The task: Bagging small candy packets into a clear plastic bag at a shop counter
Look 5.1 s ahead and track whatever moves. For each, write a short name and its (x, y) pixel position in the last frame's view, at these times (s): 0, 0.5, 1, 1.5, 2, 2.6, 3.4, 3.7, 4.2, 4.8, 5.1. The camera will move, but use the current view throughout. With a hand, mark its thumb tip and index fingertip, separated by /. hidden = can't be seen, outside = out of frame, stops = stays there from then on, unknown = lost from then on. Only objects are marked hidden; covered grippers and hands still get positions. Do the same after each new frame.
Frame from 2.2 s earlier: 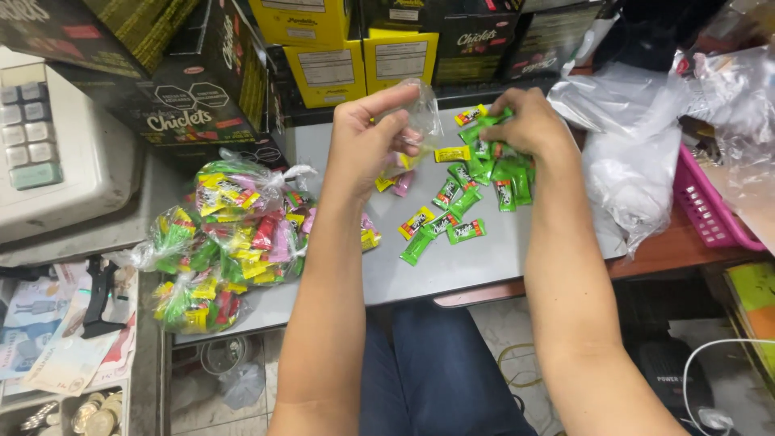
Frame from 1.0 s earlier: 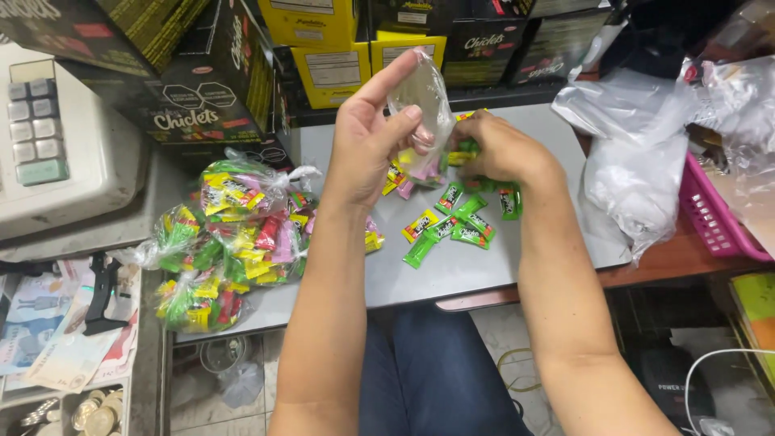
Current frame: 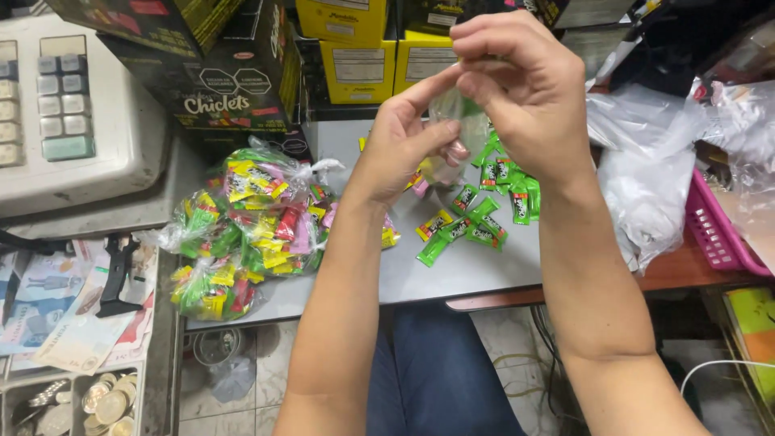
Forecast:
clear plastic bag: (458, 136) (470, 118) (494, 103) (501, 76) (486, 108) (432, 38) (458, 92) (476, 85) (455, 66) (459, 70) (465, 73)
green candy packet: (521, 207) (537, 206) (574, 78) (522, 37) hidden hidden hidden hidden hidden hidden hidden
green candy packet with logo: hidden hidden (565, 166) (523, 171) (516, 54) hidden hidden hidden hidden hidden hidden
plain yellow candy packet: hidden hidden hidden (426, 149) (426, 149) (396, 151) outside outside outside hidden hidden
yellow candy packet with logo: (416, 173) (416, 173) (416, 173) (416, 173) (416, 173) (391, 167) (532, 150) (514, 171) (514, 171) (504, 186) (500, 180)
left hand: (463, 128)/(463, 66) (478, 100)/(466, 53) (509, 103)/(500, 47) (509, 64)/(519, 3) (510, 93)/(531, 35) (433, 25)/outside (482, 68)/(497, 20) (476, 53)/(494, 7) (464, 42)/outside (465, 46)/outside (464, 57)/(486, 5)
right hand: (458, 72)/(459, 50) (528, 210)/(529, 183) (548, 83)/(591, 72) (519, 180)/(519, 167) (528, 72)/(536, 67) (390, 187)/(388, 160) outside (508, 28)/(506, 5) outside (491, 199)/(509, 176) (504, 177)/(507, 170)

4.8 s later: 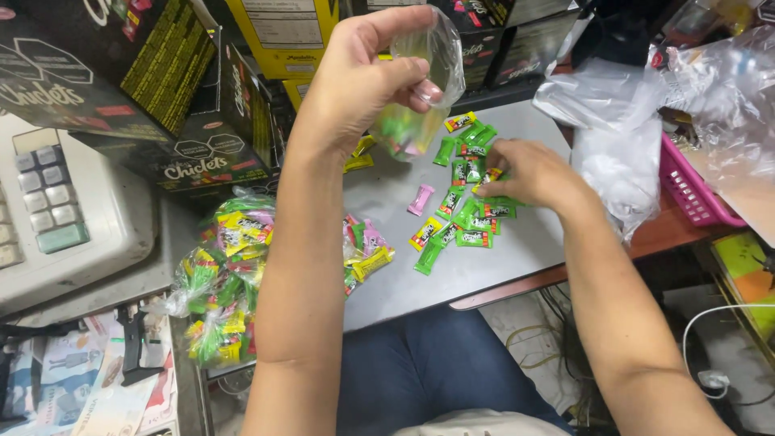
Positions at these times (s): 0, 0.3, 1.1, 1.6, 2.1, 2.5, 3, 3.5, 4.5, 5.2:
clear plastic bag: (424, 91) (430, 92) (437, 97) (425, 91) (418, 85) (425, 101) (417, 100) (417, 95) (434, 161) (438, 236)
yellow candy packet with logo: (488, 180) (483, 176) (523, 78) hidden hidden hidden hidden hidden hidden hidden
yellow candy packet with logo: (426, 234) (426, 234) (426, 234) (426, 234) (427, 199) hidden hidden hidden hidden hidden
pink candy packet: (420, 200) (420, 200) (420, 200) (420, 200) (420, 200) (420, 200) (420, 200) (415, 202) (439, 181) hidden
left hand: (424, 70)/(438, 18) (426, 80)/(438, 23) (437, 80)/(452, 25) (421, 75)/(437, 35) (414, 64)/(430, 16) (426, 71)/(445, 20) (393, 70)/(415, 28) (394, 70)/(407, 28) (446, 62)/(455, 38) (462, 246)/(478, 257)
right hand: (478, 196)/(491, 170) (487, 172)/(489, 164) (520, 81)/(535, 65) (425, 209)/(422, 201) (430, 196)/(418, 203) (439, 118)/(428, 70) (453, 65)/(456, 71) (425, 202)/(412, 205) (451, 113)/(449, 119) (560, 282)/(554, 313)

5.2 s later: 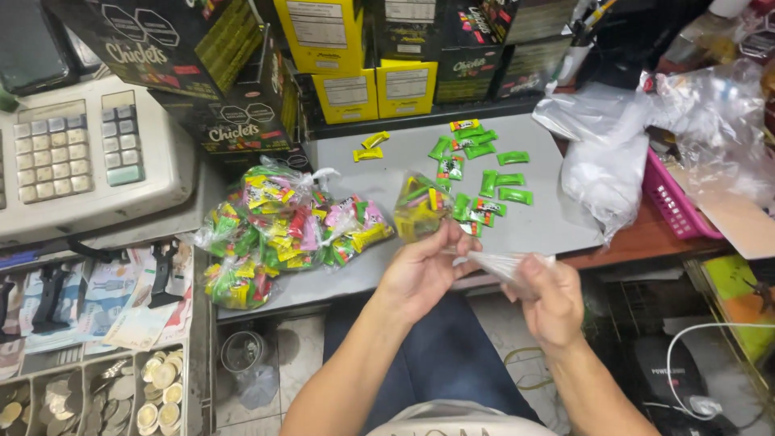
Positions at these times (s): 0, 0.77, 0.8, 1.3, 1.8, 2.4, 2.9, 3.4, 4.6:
clear plastic bag: (426, 212) (450, 257) (454, 277) (465, 284) (465, 292) (458, 288) (456, 293) (463, 299) (339, 178)
tied bag of mixed candies: (355, 229) (355, 229) (355, 229) (355, 229) (355, 229) (355, 229) (355, 229) (355, 229) (321, 219)
left hand: (447, 223)/(461, 235) (440, 259)/(443, 261) (439, 259)/(444, 264) (454, 262)/(450, 276) (454, 280)/(463, 277) (432, 270)/(435, 266) (448, 277)/(454, 281) (477, 303)/(462, 298) (348, 204)/(338, 178)
right hand: (528, 259)/(521, 287) (483, 278)/(477, 276) (485, 276)/(479, 275) (476, 272)/(465, 278) (468, 252)/(468, 249) (445, 286)/(470, 269) (454, 276)/(457, 269) (469, 265)/(463, 270) (331, 224)/(323, 178)

